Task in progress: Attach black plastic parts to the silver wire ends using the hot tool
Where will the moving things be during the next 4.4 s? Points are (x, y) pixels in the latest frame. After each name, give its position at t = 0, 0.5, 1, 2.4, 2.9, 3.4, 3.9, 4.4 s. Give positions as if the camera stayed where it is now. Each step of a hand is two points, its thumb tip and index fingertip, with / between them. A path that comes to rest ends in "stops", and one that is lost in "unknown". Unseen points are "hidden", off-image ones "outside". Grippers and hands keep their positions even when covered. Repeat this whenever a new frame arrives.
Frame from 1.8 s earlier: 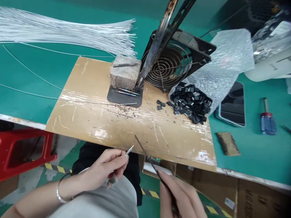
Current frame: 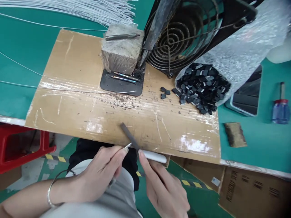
flat metal hand file: (131, 138) (131, 144) (134, 145) (134, 148) (128, 134) (132, 149) (132, 145) (129, 135)

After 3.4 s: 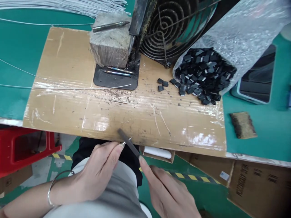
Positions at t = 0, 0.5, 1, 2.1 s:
flat metal hand file: (130, 144) (129, 140) (126, 131) (125, 130)
right hand: (154, 169)/(144, 156) (153, 165)/(145, 153) (155, 164)/(145, 153) (153, 162)/(146, 151)

